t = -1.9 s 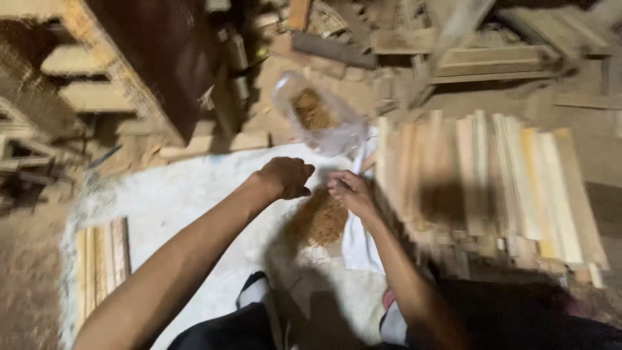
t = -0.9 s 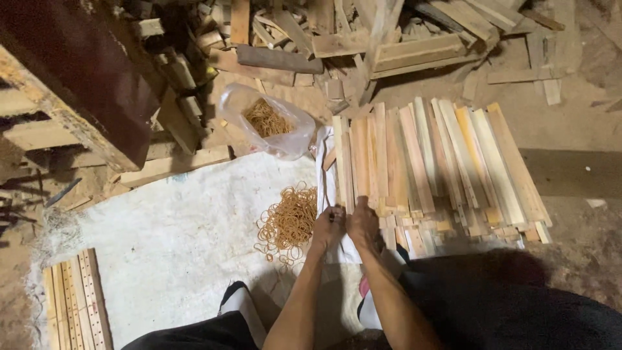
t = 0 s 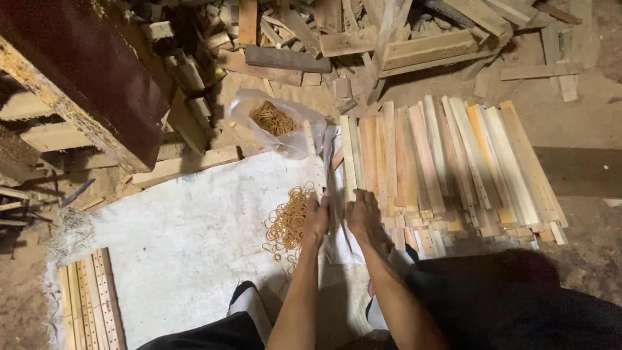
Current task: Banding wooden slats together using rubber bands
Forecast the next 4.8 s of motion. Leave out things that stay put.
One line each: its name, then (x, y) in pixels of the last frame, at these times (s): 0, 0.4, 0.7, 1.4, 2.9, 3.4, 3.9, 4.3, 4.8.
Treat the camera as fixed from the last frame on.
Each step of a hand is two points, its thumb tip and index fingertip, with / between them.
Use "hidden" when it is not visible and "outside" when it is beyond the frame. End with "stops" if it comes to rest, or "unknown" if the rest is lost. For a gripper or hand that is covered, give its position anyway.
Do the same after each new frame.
pinkish drilled wooden slat: (314, 170) (333, 175) (332, 176) (304, 148) (289, 126) (290, 126) (294, 126) (314, 121) (296, 121)
pale cream drilled wooden slat: (349, 163) (350, 164) (349, 165) (327, 145) (300, 132) (304, 128) (306, 127) (327, 122) (318, 128)
left hand: (326, 196)/(325, 193) (340, 203)/(339, 201) (340, 201)/(337, 200) (317, 173)/(318, 169) (304, 164)/(317, 161) (309, 164)/(318, 161) (333, 167)/(321, 161) (325, 163)/(329, 166) (325, 162)/(312, 150)
right hand: (349, 203)/(354, 191) (356, 198)/(360, 187) (360, 194)/(363, 193) (345, 191)/(343, 171) (321, 202)/(320, 173) (326, 206)/(327, 174) (331, 209)/(333, 178) (336, 205)/(338, 176) (330, 202)/(334, 173)

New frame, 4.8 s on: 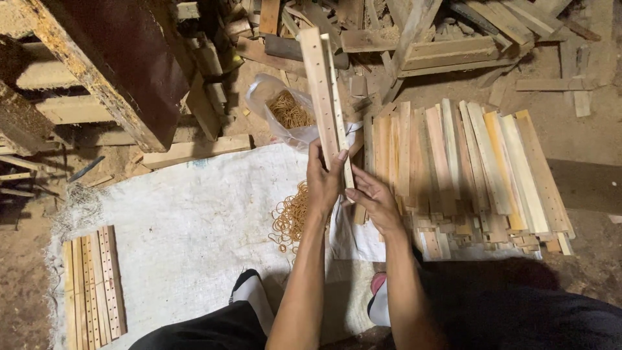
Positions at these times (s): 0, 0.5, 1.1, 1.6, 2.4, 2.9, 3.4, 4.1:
pinkish drilled wooden slat: (322, 109) (361, 151) (318, 165) (275, 153) (272, 150) (275, 154) (296, 155) (323, 178)
pale cream drilled wooden slat: (339, 119) (348, 115) (327, 116) (281, 148) (278, 147) (281, 151) (303, 149) (323, 182)
left hand: (348, 152)/(335, 139) (332, 152)/(327, 140) (305, 153)/(312, 134) (270, 143)/(261, 129) (248, 136)/(280, 138) (256, 141)/(279, 131) (289, 146)/(264, 137) (314, 193)/(331, 179)
right hand: (347, 192)/(352, 165) (355, 185)/(354, 163) (341, 190)/(339, 168) (313, 209)/(312, 182) (314, 215)/(310, 186) (314, 216)/(309, 188) (329, 198)/(328, 183) (357, 182)/(372, 156)

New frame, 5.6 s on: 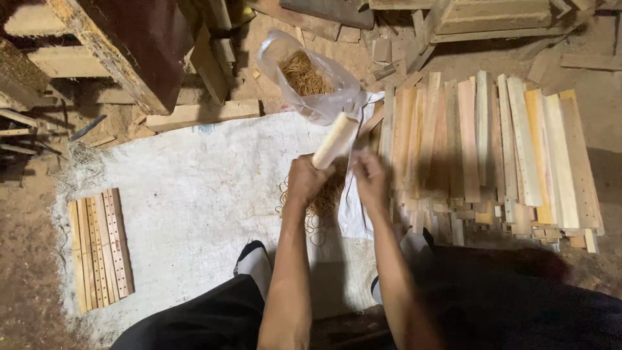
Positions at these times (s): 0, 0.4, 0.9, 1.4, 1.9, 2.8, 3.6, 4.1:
pinkish drilled wooden slat: (323, 157) (308, 156) (320, 160) (316, 168) (322, 164) (346, 178) (334, 155) (355, 167)
pale cream drilled wooden slat: (318, 156) (303, 154) (315, 158) (311, 166) (317, 163) (343, 173) (327, 153) (351, 161)
tan rubber band: hidden hidden (338, 174) (346, 167) (343, 168) (369, 158) (362, 140) (386, 147)
left hand: (331, 168)/(326, 168) (319, 167)/(314, 165) (332, 172)/(326, 167) (332, 178)/(325, 178) (339, 175)/(332, 175) (357, 193)/(346, 190) (347, 157)/(341, 153) (366, 166)/(357, 161)
right hand: (356, 158)/(355, 155) (331, 211)/(331, 207) (341, 177)/(338, 172) (358, 163)/(354, 160) (359, 161)/(352, 160) (370, 157)/(383, 132) (419, 164)/(393, 186) (408, 142)/(417, 116)

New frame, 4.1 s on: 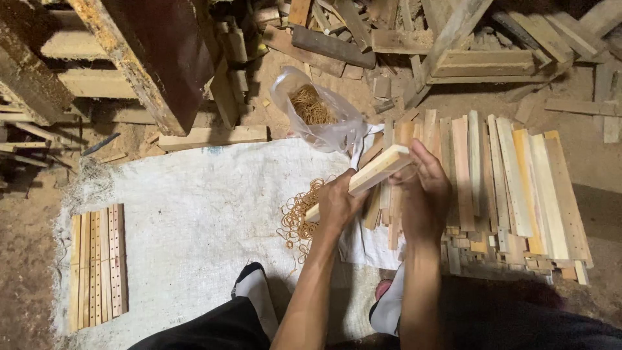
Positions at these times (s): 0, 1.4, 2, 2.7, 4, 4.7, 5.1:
pinkish drilled wooden slat: (358, 188) (386, 188) (382, 186) (323, 153) (376, 197) (313, 179) (314, 179)
pale cream drilled wooden slat: (355, 182) (390, 192) (386, 190) (320, 160) (380, 200) (316, 180) (318, 180)
tan rubber band: (387, 169) (423, 146) (420, 146) hidden hidden hidden hidden
left hand: (367, 188)/(359, 184) (389, 194)/(390, 197) (384, 192)/(381, 195) (317, 156)/(330, 146) (386, 193)/(386, 198) (328, 176)/(325, 184) (331, 177)/(330, 180)
right hand: (407, 165)/(415, 144) (424, 150)/(435, 140) (425, 150)/(425, 157) (371, 201)/(374, 179) (403, 164)/(407, 152) (340, 222)/(337, 217) (334, 224)/(336, 223)

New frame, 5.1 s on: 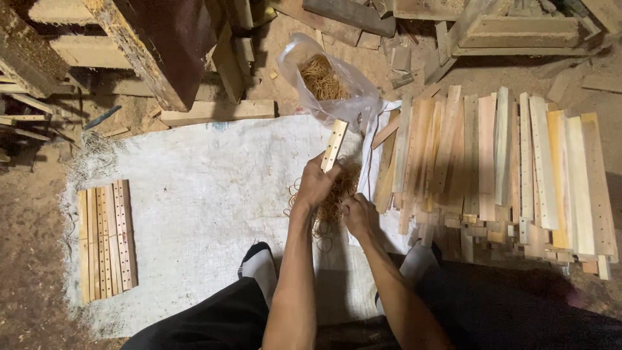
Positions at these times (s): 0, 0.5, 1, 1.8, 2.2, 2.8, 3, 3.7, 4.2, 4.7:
pinkish drilled wooden slat: (325, 165) (339, 172) (346, 170) (350, 173) (354, 168) (369, 186) (380, 183) (402, 187) (488, 175) (389, 168)
pale cream drilled wooden slat: (329, 166) (343, 174) (350, 173) (353, 175) (359, 169) (371, 191) (383, 186) (406, 192) (486, 182) (390, 175)
tan rubber band: hidden (363, 173) (379, 154) (387, 164) (383, 149) (411, 174) (414, 166) (442, 162) hidden hidden
left hand: (344, 163)/(342, 166) (361, 178)/(359, 179) (369, 174)/(371, 168) (366, 177)/(373, 168) (379, 169)/(381, 158) (381, 193)/(383, 179) (393, 195)/(393, 182) (414, 204)/(414, 191) (399, 216)/(396, 193) (304, 203)/(311, 184)
right hand: (343, 208)/(344, 207) (371, 173)/(365, 174) (410, 164)/(418, 137) (401, 185)/(403, 190) (446, 168)/(449, 138) (406, 164)/(419, 147) (423, 164)/(441, 135) (437, 162)/(466, 130) (593, 175)/(604, 162) (448, 151)/(474, 145)

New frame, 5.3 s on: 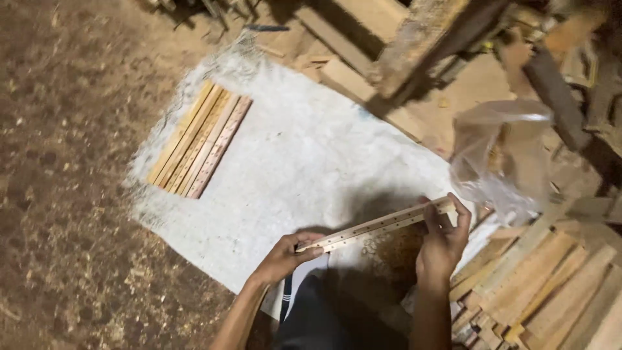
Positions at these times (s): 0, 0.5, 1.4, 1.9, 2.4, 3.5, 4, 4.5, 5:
pinkish drilled wooden slat: (374, 223) (275, 174) (232, 151) (263, 149) stops
pale cream drilled wooden slat: (376, 228) (280, 177) (238, 154) (264, 152) stops
light tan wooden slat: hidden hidden hidden hidden (607, 314) (596, 314) (532, 280) (494, 266) (493, 266)
left hand: (324, 252)/(325, 236) (241, 216)/(239, 206) (247, 180)/(237, 169) (450, 191)/(454, 185) (564, 293)/(563, 281) (568, 292)/(552, 293) (549, 297)/(545, 283) (503, 273)/(497, 265) (502, 273)/(495, 267)
right hand: (430, 205)/(455, 193) (286, 138)/(301, 123) (274, 152)/(277, 133) (436, 215)/(455, 200) (588, 337)/(596, 331) (579, 329)/(590, 325) (554, 311)/(565, 309) (496, 286)/(521, 287) (493, 281)/(519, 284)

